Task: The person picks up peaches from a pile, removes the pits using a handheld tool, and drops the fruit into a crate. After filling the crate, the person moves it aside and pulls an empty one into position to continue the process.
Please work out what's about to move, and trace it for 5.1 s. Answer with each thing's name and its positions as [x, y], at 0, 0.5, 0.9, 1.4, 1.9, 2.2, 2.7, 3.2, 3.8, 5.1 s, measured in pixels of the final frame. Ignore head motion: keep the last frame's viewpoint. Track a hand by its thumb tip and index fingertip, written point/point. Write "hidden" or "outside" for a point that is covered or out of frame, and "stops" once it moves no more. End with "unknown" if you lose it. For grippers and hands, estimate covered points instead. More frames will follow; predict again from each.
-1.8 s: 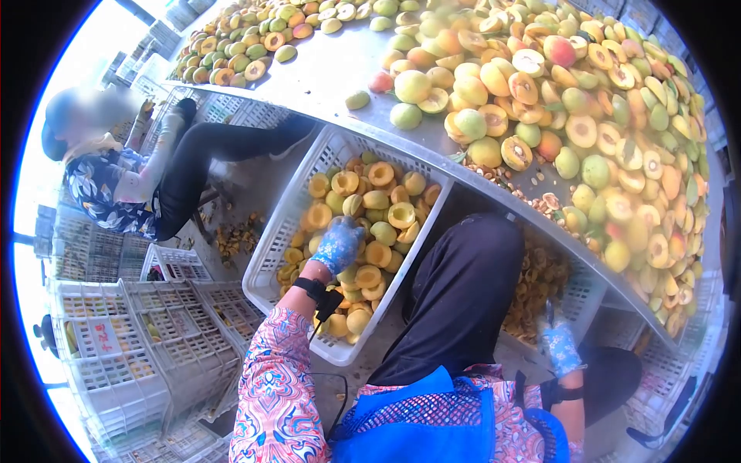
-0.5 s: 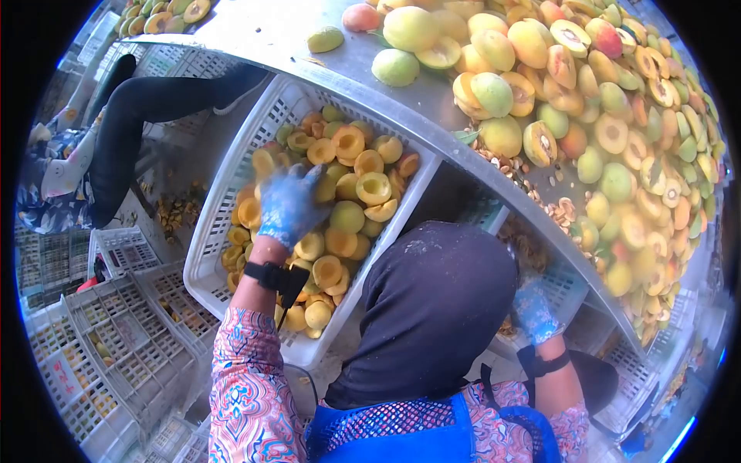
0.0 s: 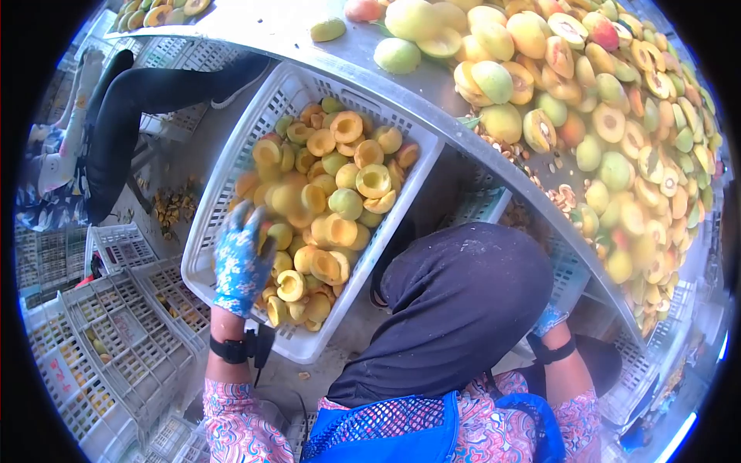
white plastic crate of pitted peach halves: [317, 208] [317, 208] [317, 208] [317, 208] [317, 208] [317, 208] [317, 208] [317, 208] [317, 208] [264, 205]
left hand: [275, 242]/[270, 211] [465, 169]/[463, 166] [431, 161]/[427, 155] [436, 168]/[435, 161] [421, 168]/[428, 152] [355, 219]/[382, 201] [296, 175]/[285, 138] [319, 162]/[308, 114] [307, 272]/[305, 241] [196, 181]/[194, 175]
right hand: [504, 287]/[504, 267] [531, 302]/[536, 285] [525, 323]/[527, 310] [522, 307]/[524, 292] [525, 309]/[528, 292] [513, 303]/[517, 283] [514, 295]/[515, 285] [512, 291]/[511, 275] [538, 274]/[545, 249] [310, 267]/[314, 263]

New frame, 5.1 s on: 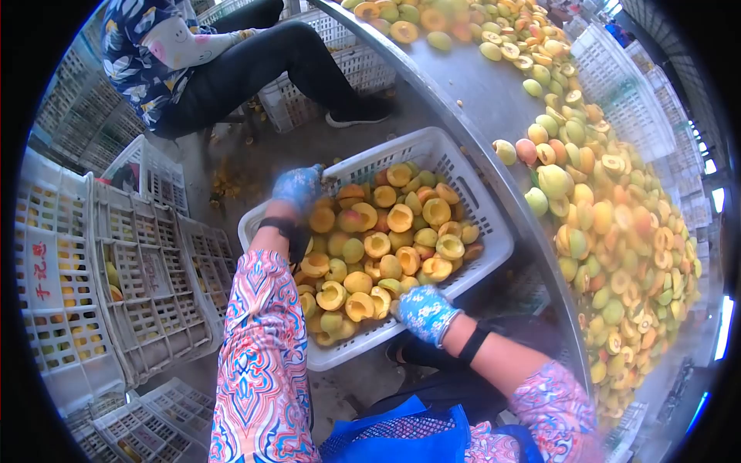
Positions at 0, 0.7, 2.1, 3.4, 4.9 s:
white plastic crate of pitted peach halves: [376, 245] [370, 225] [387, 254] [457, 349] [457, 349]
metal pitting tool: hidden hidden hidden [609, 422] [595, 442]
yellow peach half: hidden hidden hidden [629, 323] [604, 435]
left hand: [317, 185]/[316, 178] [304, 164]/[307, 159] [321, 193]/[310, 187] [647, 313]/[639, 304] [613, 438]/[614, 419]
right hand: [407, 315]/[408, 312] [405, 291]/[406, 293] [414, 325]/[409, 319] [592, 438]/[607, 424] [591, 447]/[579, 456]

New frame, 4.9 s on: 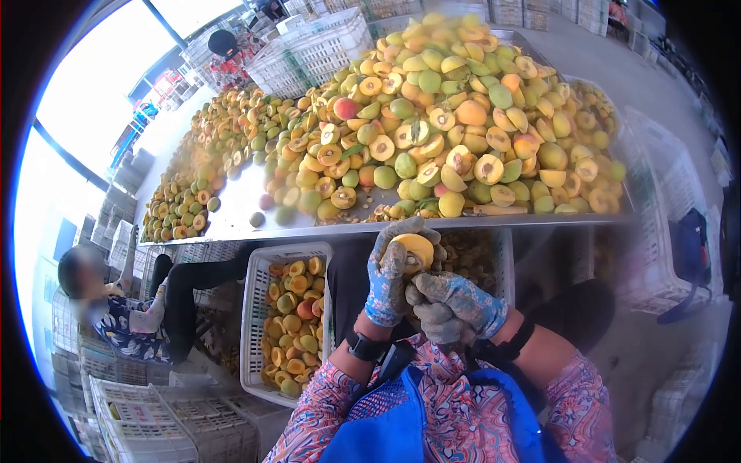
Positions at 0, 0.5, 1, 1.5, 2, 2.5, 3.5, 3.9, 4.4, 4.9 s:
metal pitting tool: [415, 270] [425, 270] [444, 268] [454, 264] [431, 253] [427, 268] [431, 274] [430, 279] [428, 285] [423, 283]
yellow peach half: hidden hidden hidden hidden [412, 245] [417, 264] [423, 269] [422, 270] stops
left hand: [399, 246]/[419, 225] [380, 238]/[397, 229] [352, 224]/[349, 209] [434, 200]/[425, 175] [407, 230]/[422, 222] [396, 239]/[425, 238] [411, 247]/[427, 255] [413, 246]/[428, 254] [411, 247]/[428, 257] [401, 246]/[422, 254]
right hand: [421, 277]/[416, 300] [429, 273]/[416, 287] [436, 282]/[450, 273] [445, 285]/[455, 271] [419, 277]/[434, 258] [414, 292]/[431, 280] [419, 300]/[424, 286] [420, 302]/[423, 291] [418, 306]/[422, 300] [415, 301]/[417, 290]

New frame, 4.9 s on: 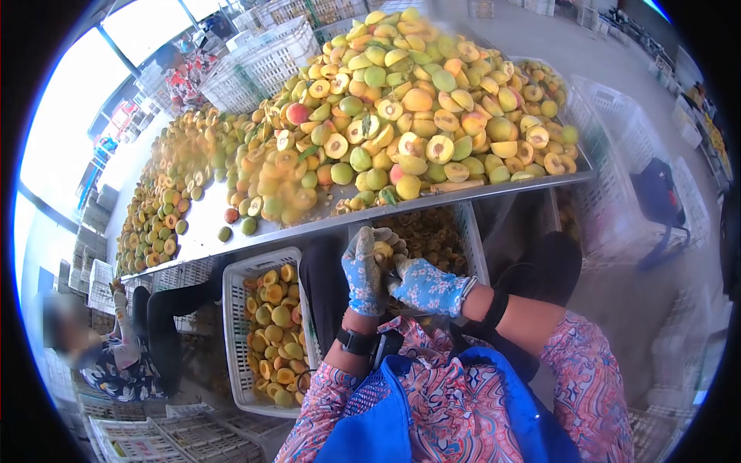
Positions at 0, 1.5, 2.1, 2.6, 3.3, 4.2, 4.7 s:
metal pitting tool: [391, 264] [395, 267] [386, 265] [384, 264] [387, 273] [401, 259] [415, 268]
yellow peach half: [382, 252] [386, 260] [377, 255] [378, 253] [385, 258] [369, 248] [260, 307]
left hand: [363, 229]/[385, 234] [365, 232]/[395, 242] [360, 234]/[380, 234] [362, 232]/[384, 237] [379, 229]/[397, 247] [342, 228]/[369, 230] [242, 296]/[257, 288]
right hand: [386, 282]/[387, 273] [398, 281]/[404, 270] [384, 273]/[394, 267] [379, 281]/[384, 274] [379, 286]/[385, 287] [402, 276]/[400, 275] [583, 231]/[575, 207]

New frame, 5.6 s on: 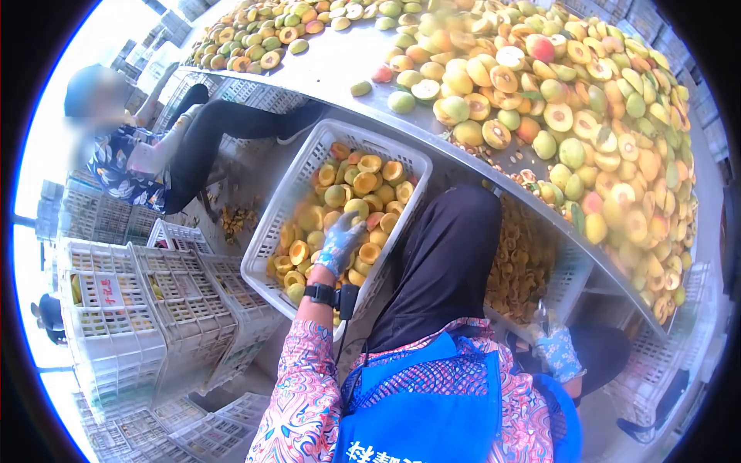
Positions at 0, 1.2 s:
metal pitting tool: [542, 316] [555, 301]
left hand: [364, 223]/[358, 213] [399, 187]/[395, 180]
right hand: [530, 333]/[528, 325] [547, 312]/[554, 304]

